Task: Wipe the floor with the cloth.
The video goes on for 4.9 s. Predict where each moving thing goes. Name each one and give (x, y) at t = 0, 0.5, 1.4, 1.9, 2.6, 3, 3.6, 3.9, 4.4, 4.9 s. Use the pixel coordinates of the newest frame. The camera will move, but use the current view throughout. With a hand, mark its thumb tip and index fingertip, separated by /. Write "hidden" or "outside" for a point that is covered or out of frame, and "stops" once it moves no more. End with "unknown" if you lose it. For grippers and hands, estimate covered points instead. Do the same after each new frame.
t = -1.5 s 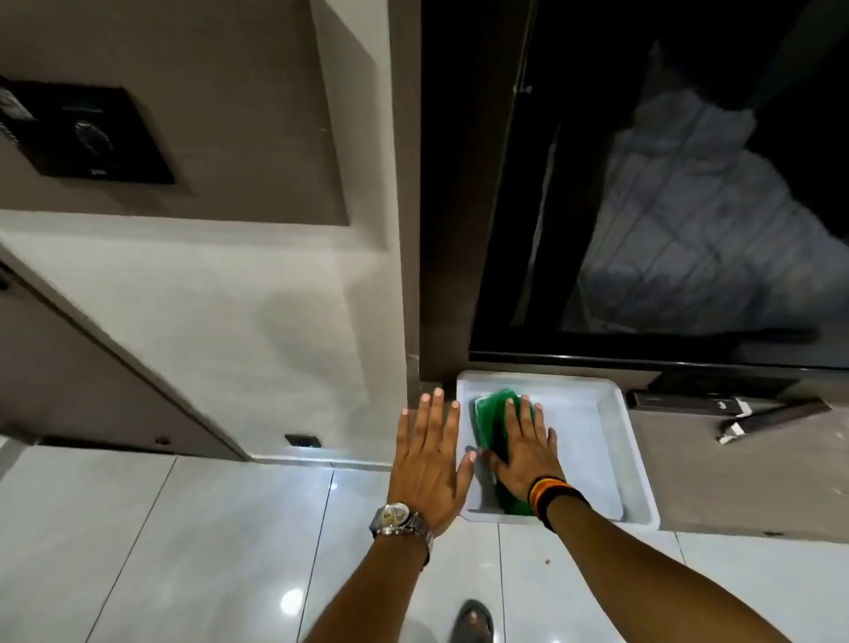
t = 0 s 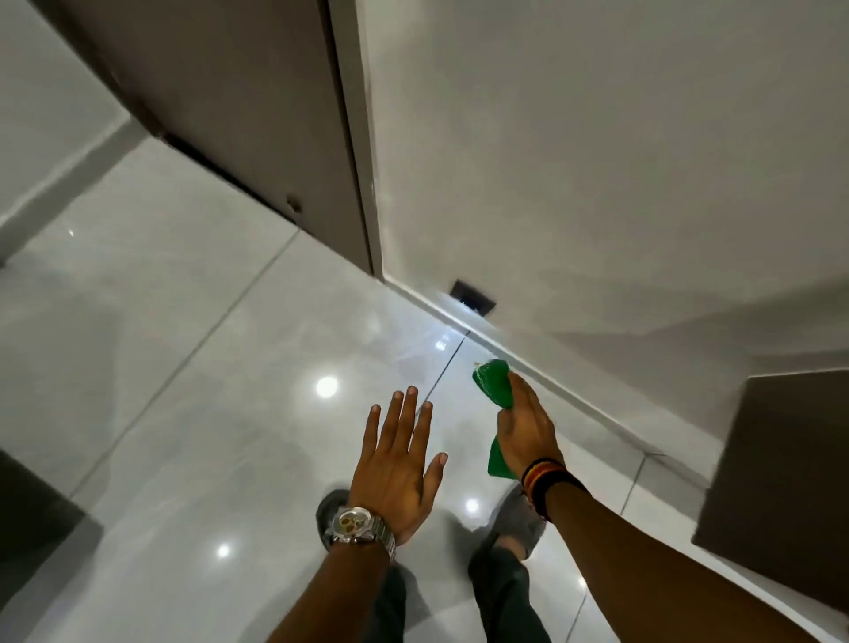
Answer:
green cloth: (501, 418) (461, 389) (456, 349) (417, 326) (422, 331) (466, 354) (404, 316) (409, 334) (419, 330) (436, 335)
left hand: (446, 448)/(430, 406) (419, 410)/(408, 385) (393, 376)/(380, 350) stops
right hand: (508, 410)/(514, 372) (462, 402)/(466, 374) (444, 355)/(442, 335) (412, 337)/(405, 317) (417, 340)/(410, 319) (459, 364)/(456, 342) (400, 325)/(390, 303) (405, 342)/(394, 323) (416, 335)/(412, 312) (433, 344)/(426, 322)

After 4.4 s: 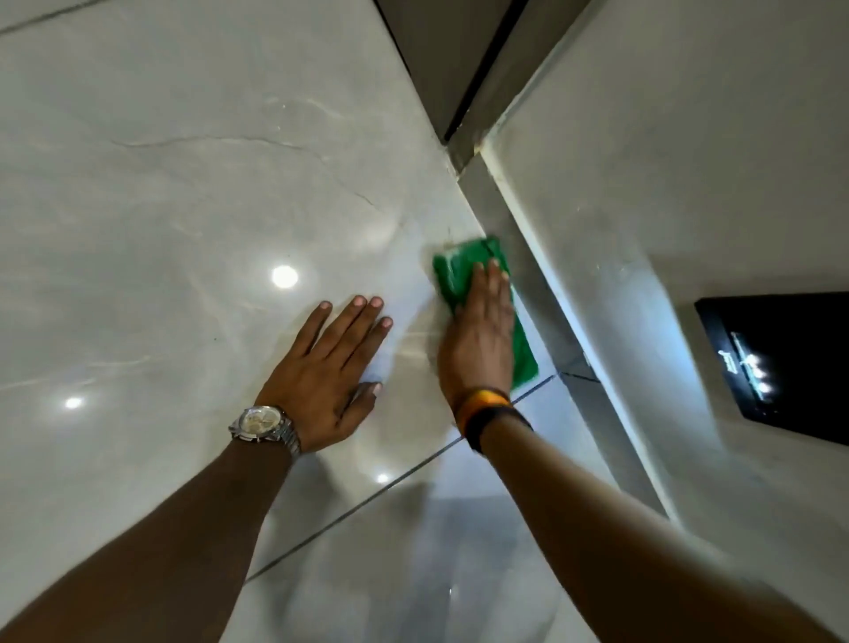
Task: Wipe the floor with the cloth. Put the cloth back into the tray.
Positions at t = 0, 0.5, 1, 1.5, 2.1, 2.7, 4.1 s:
green cloth: (486, 312) (510, 339) (530, 378) (522, 360) (486, 295) (535, 383) hidden
right hand: (473, 317)/(490, 263) (494, 351)/(504, 301) (510, 391)/(522, 344) (520, 375)/(520, 320) (469, 304)/(480, 247) (506, 394)/(524, 347) unknown

